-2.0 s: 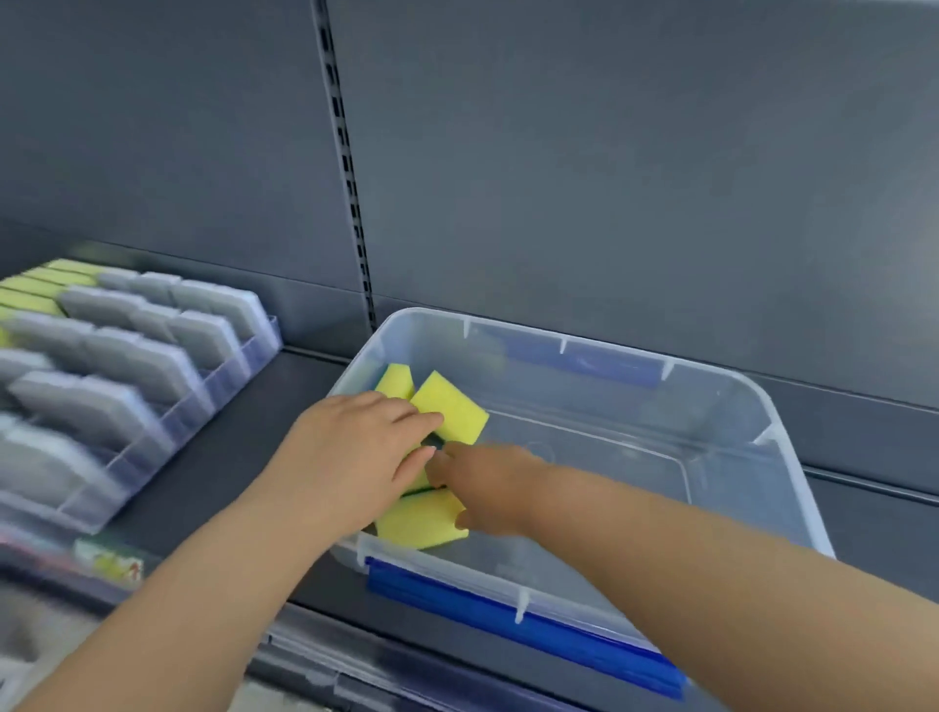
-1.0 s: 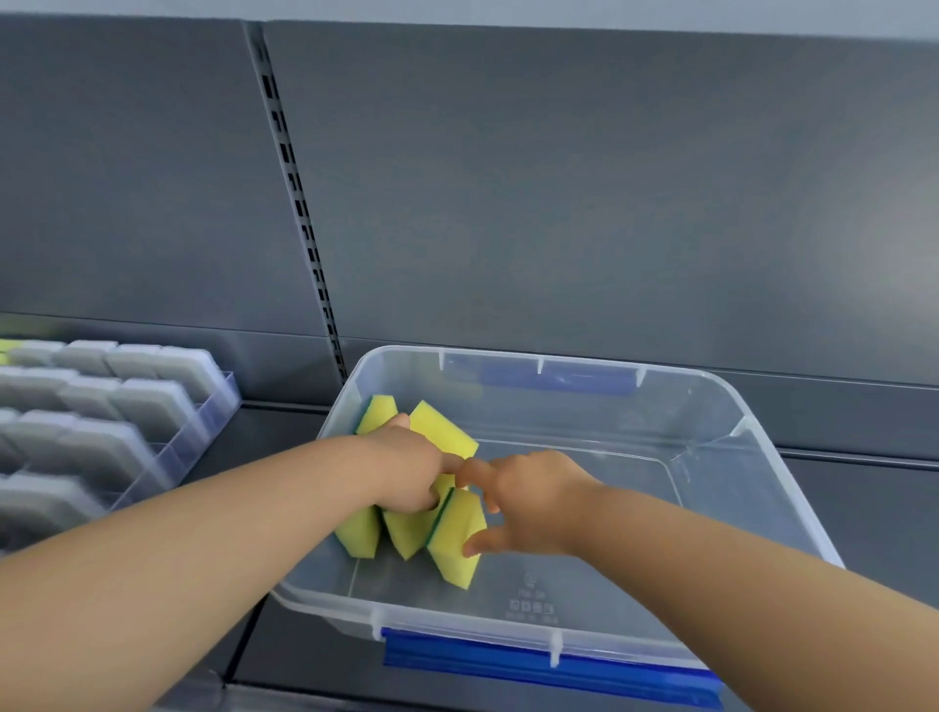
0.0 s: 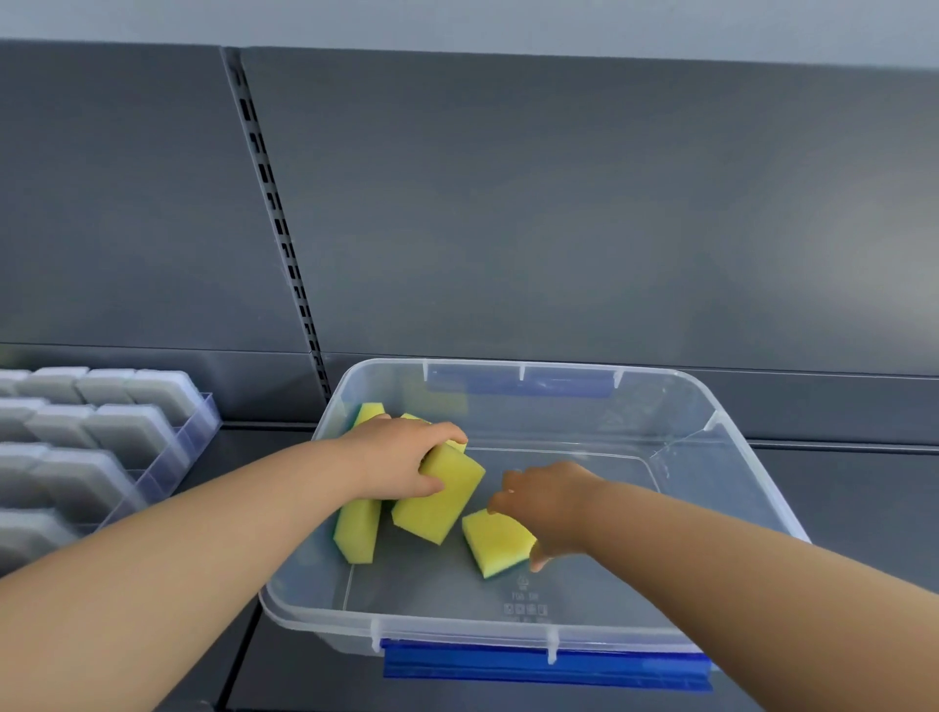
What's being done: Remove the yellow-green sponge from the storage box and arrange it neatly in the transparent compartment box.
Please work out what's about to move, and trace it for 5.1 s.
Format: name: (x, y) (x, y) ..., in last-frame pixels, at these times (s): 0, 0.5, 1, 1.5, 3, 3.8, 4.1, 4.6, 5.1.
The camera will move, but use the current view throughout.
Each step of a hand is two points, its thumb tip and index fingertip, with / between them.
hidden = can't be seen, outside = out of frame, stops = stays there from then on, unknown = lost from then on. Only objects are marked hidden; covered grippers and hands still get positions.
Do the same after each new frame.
yellow-green sponge: (499, 542) (537, 507) (607, 501) (633, 498) outside outside outside outside outside
yellow-green sponge: (439, 493) (431, 479) (517, 491) (539, 500) outside outside outside outside outside
left hand: (449, 475)/(471, 431) (424, 472)/(460, 427) (507, 484)/(555, 440) (546, 503)/(558, 444) outside outside outside outside outside
right hand: (531, 556)/(491, 500) (525, 530)/(521, 466) (585, 494)/(608, 457) (610, 488)/(607, 455) outside outside outside outside outside

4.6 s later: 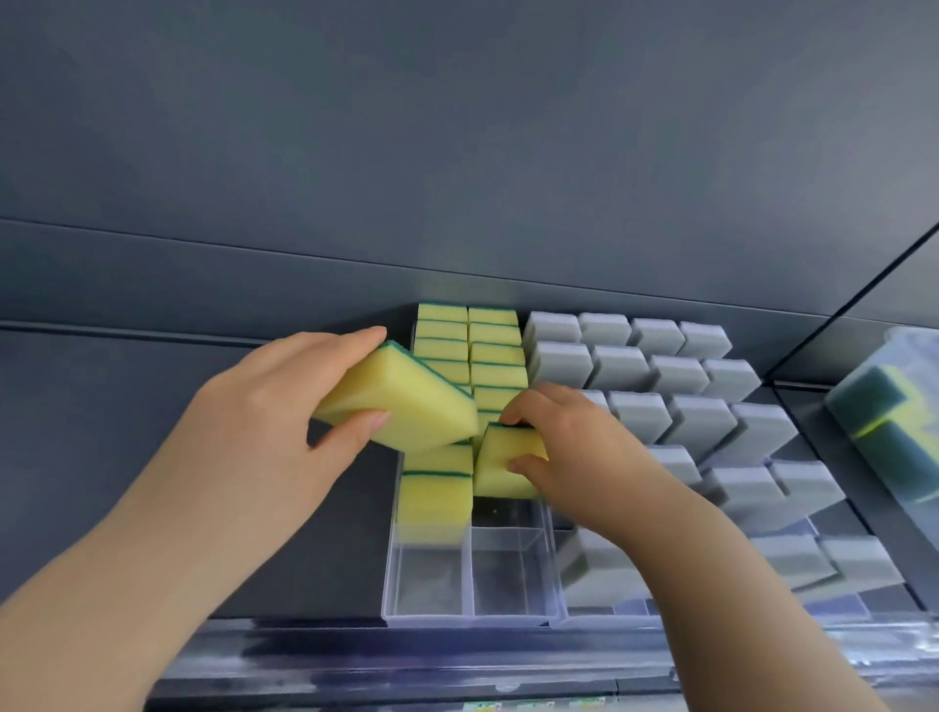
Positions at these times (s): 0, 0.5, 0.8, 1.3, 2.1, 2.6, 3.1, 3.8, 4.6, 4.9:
yellow-green sponge: (508, 461) (502, 481) hidden hidden hidden hidden (504, 457) stops
yellow-green sponge: (399, 398) (423, 425) (503, 467) (538, 479) (532, 496) (516, 501) (500, 507) stops
left hand: (389, 426)/(386, 350) (420, 464)/(424, 382) (499, 486)/(509, 395) (544, 467)/(568, 397) (535, 477)/(526, 452) (573, 571)/(588, 505) outside outside outside outside
right hand: (505, 447)/(493, 401) (498, 466)/(497, 428) (563, 442)/(552, 404) (585, 478)/(572, 447) (572, 493)/(553, 459) (616, 591)/(616, 524) outside outside outside outside/(925, 438)

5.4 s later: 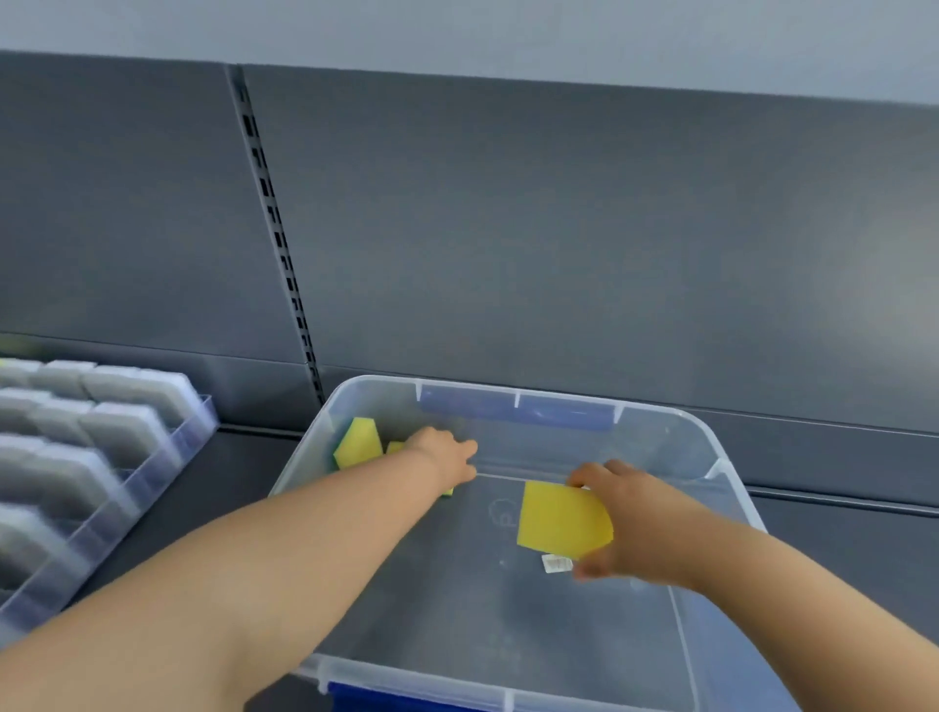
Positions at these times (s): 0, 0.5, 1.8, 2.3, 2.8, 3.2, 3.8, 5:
yellow-green sponge: (565, 520) (577, 495) outside outside outside outside outside outside
yellow-green sponge: (418, 465) (482, 485) hidden outside outside outside outside outside
left hand: (437, 469)/(467, 457) (487, 491)/(499, 445) unknown
right hand: (564, 573)/(558, 479) (592, 506)/(577, 445) outside outside outside outside outside outside

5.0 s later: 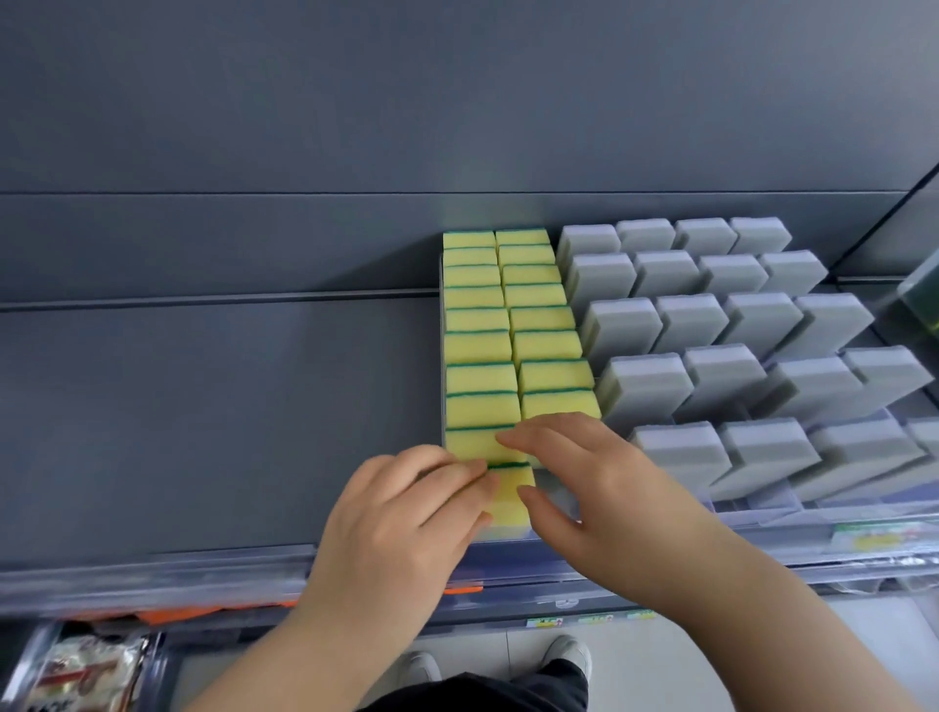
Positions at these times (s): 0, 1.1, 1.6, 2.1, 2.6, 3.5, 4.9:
left hand: (484, 496)/(488, 481) outside outside outside outside outside outside
right hand: (523, 490)/(494, 438) outside outside outside outside outside outside

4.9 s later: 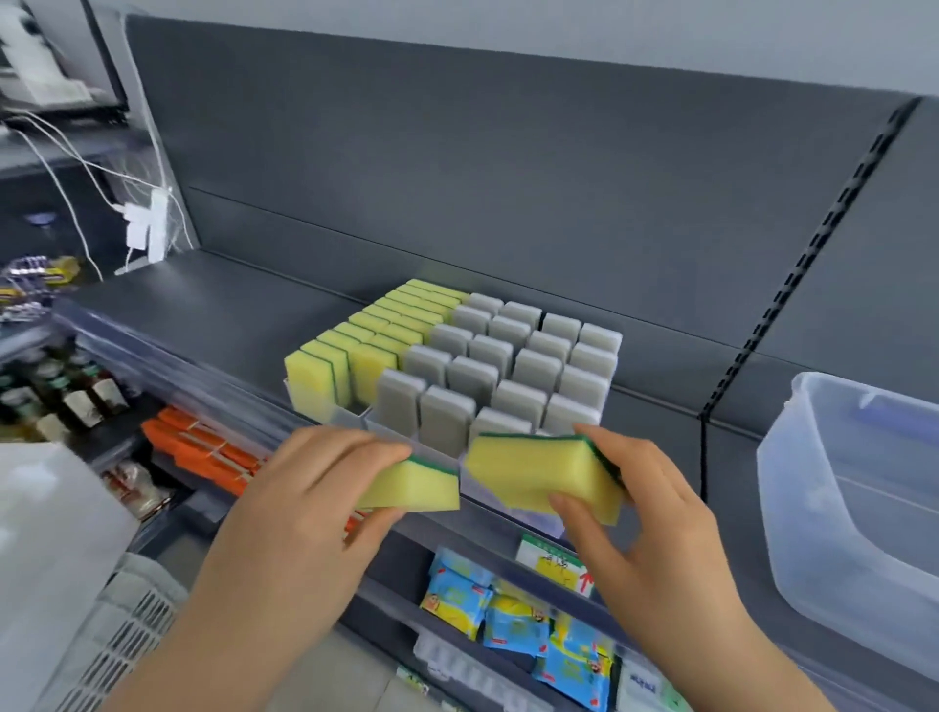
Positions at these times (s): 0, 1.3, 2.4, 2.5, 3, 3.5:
yellow-green sponge: (543, 474) (333, 334) (337, 339) (337, 339) hidden hidden
yellow-green sponge: (409, 486) (306, 322) (340, 373) (352, 389) (365, 402) (377, 414)
left hand: (393, 525)/(400, 456) (266, 293)/(281, 266) (302, 348)/(324, 312) (316, 365)/(340, 329) (333, 379)/(361, 347) (337, 399)/(366, 366)
right hand: (547, 496)/(563, 429) (348, 338)/(352, 305) (362, 334)/(375, 322) (366, 342)/(374, 330) (371, 372)/(378, 361) (372, 382)/(377, 370)

